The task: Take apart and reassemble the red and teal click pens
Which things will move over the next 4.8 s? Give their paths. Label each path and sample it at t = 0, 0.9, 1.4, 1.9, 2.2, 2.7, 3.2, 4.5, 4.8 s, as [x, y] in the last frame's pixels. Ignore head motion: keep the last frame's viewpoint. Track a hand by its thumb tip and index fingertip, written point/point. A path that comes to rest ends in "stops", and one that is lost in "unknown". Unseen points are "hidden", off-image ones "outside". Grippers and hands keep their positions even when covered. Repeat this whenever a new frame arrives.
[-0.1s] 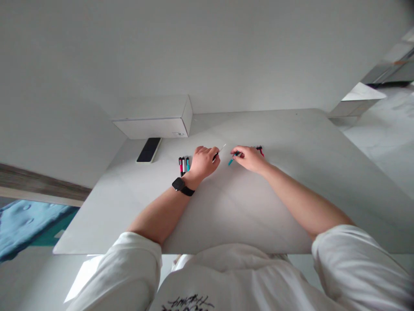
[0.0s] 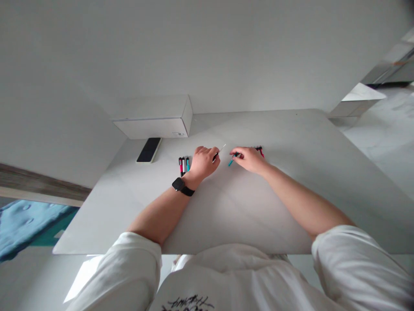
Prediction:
thin white ink refill: [222, 149] [222, 149] [222, 149] [222, 149] [222, 149] [226, 154] [229, 153] [225, 164] [223, 164]
right hand: [234, 158]/[230, 155] [234, 159]/[234, 156] [234, 166]/[230, 158] [234, 171]/[228, 161] [236, 171]/[232, 161] [236, 164]/[234, 157] [236, 152]/[235, 154] [221, 154]/[225, 156] [223, 152]/[227, 153]

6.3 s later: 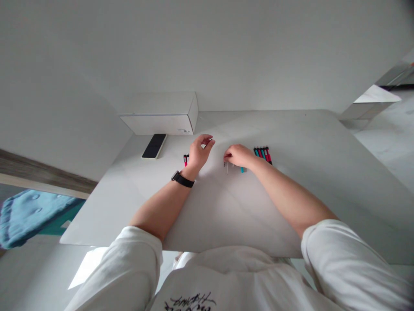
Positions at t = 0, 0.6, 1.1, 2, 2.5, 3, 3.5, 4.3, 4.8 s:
black pen grip section: [208, 141] [219, 147] [223, 141] [218, 142] [220, 140] [219, 140] [227, 137] [225, 146] [222, 159]
silver pen tip: hidden [212, 149] [216, 142] [214, 141] [212, 140] [212, 140] [214, 150] [216, 163] [214, 163]
left hand: [213, 141]/[212, 138] [223, 152]/[219, 138] [215, 143]/[216, 143] [211, 140]/[213, 142] [212, 140]/[212, 141] [212, 140]/[212, 140] [213, 152]/[212, 152] [211, 162]/[213, 162] [209, 147]/[213, 144]
right hand: [225, 159]/[224, 159] [225, 146]/[224, 149] [228, 140]/[228, 145] [222, 140]/[224, 146] [224, 138]/[224, 145] [223, 140]/[224, 142] [232, 138]/[231, 136] [229, 146]/[228, 146] [224, 155]/[221, 156]

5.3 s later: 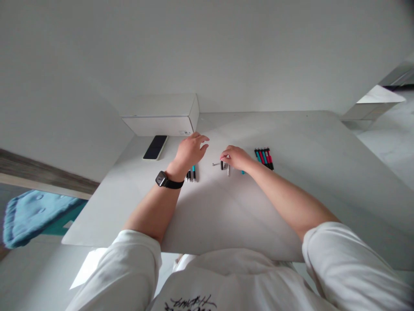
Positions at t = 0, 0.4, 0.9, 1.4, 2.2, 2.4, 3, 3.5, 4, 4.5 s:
black pen grip section: [222, 165] [221, 166] [221, 166] [221, 166] [221, 166] [221, 165] [225, 143] stops
silver pen tip: [215, 164] [215, 164] [215, 164] [215, 164] hidden hidden hidden [217, 143] stops
left hand: [207, 145]/[209, 142] [202, 146]/[210, 143] [200, 154]/[209, 150] [209, 160]/[214, 157] [210, 141]/[211, 140] [210, 141]/[211, 139] [214, 143]/[212, 141] [218, 144]/[217, 145] stops
right hand: [222, 159]/[221, 161] [223, 155]/[223, 156] [252, 144]/[247, 143] [244, 150]/[241, 146] [223, 165]/[223, 159] [222, 168]/[222, 162] [228, 144]/[230, 141] [229, 143]/[230, 140] [229, 143]/[228, 143] [228, 141]/[230, 146]

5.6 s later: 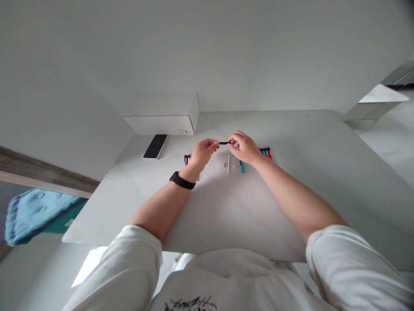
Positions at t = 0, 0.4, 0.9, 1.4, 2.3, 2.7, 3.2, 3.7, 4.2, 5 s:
black pen grip section: [224, 143] [224, 143] [226, 144] [222, 140] [220, 138] [218, 135] [218, 138] [223, 142] [227, 146] [217, 138]
thin white ink refill: [228, 164] [228, 164] [228, 164] [228, 164] [228, 164] [228, 164] [228, 164] [228, 164] [228, 164] [226, 155]
small metal spring: [225, 164] [225, 164] [225, 164] [225, 164] [225, 164] [226, 164] [227, 153] [231, 141] [230, 140] hidden
left hand: [219, 142]/[218, 145] [219, 143]/[219, 146] [221, 145]/[220, 146] [218, 139]/[218, 144] [216, 137]/[214, 142] [213, 135]/[212, 141] [215, 139]/[213, 141] [220, 144]/[218, 143] [226, 153]/[225, 149] [219, 141]/[217, 142]
right hand: [228, 146]/[228, 144] [228, 146]/[228, 145] [228, 147]/[227, 146] [227, 150]/[227, 148] [238, 145]/[239, 144] [227, 163]/[226, 159] [226, 153]/[227, 152] [230, 139]/[232, 139] [230, 139]/[229, 140] [235, 150]/[232, 151]

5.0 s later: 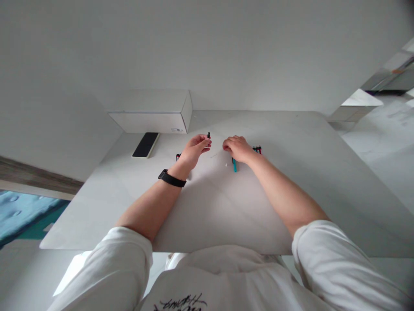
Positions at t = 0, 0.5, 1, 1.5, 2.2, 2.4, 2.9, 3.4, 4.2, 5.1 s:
teal pen barrel with black clip: [234, 164] [234, 164] [234, 164] [234, 164] [234, 164] [234, 164] [233, 164] [233, 155] [216, 156] [221, 160]
black pen grip section: [209, 136] [211, 149] [209, 159] [212, 159] [215, 162] [217, 163] [217, 171] [218, 176] stops
thin white ink refill: [217, 153] [229, 143] [227, 154] [226, 157] [224, 160] [224, 162] [227, 173] [228, 178] stops
small white click plunger: [226, 164] [226, 164] [226, 164] [226, 164] [226, 164] [226, 164] [226, 164] [226, 164] [227, 164] [231, 156]
left hand: [211, 140]/[209, 140] [212, 152]/[215, 149] [212, 161]/[215, 158] [212, 161]/[215, 160] [216, 164]/[218, 162] [217, 165]/[220, 163] [218, 173]/[221, 172] [217, 165]/[220, 161] [216, 162]/[216, 159] [216, 165]/[218, 163]
right hand: [227, 148]/[224, 150] [241, 142]/[237, 143] [239, 154]/[235, 154] [238, 156]/[234, 156] [232, 160]/[227, 159] [230, 161]/[224, 159] [239, 159]/[232, 162] [235, 156]/[234, 154] [228, 165]/[228, 162] [232, 155]/[231, 153]

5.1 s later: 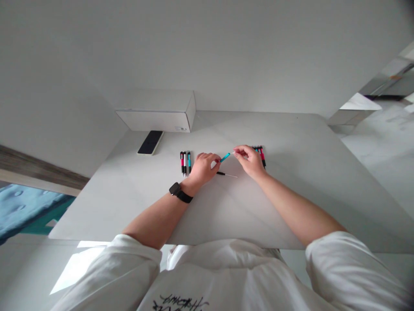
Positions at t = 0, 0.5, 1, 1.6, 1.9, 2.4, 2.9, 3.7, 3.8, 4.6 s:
teal pen barrel with black clip: [225, 157] [226, 159] [228, 158] [241, 149] [244, 149] [237, 154] [235, 157] [228, 161] stops
black pen grip section: [221, 174] [221, 174] [221, 174] [220, 170] [214, 155] [212, 154] [213, 157] [217, 160] stops
thin white ink refill: [231, 176] [231, 176] [231, 176] [232, 172] [226, 153] [223, 153] [223, 156] hidden hidden hidden
left hand: [219, 163]/[221, 161] [220, 163]/[222, 162] [223, 164]/[224, 161] [221, 171]/[222, 169] [215, 158]/[216, 157] [213, 157]/[214, 155] [215, 158]/[216, 157] [220, 162]/[220, 161] stops
right hand: [234, 153]/[234, 152] [232, 156]/[232, 155] [230, 159]/[229, 157] [241, 149]/[242, 147] [240, 150]/[239, 148] [237, 156]/[234, 153] [235, 158]/[231, 155] [231, 162]/[226, 160] stops

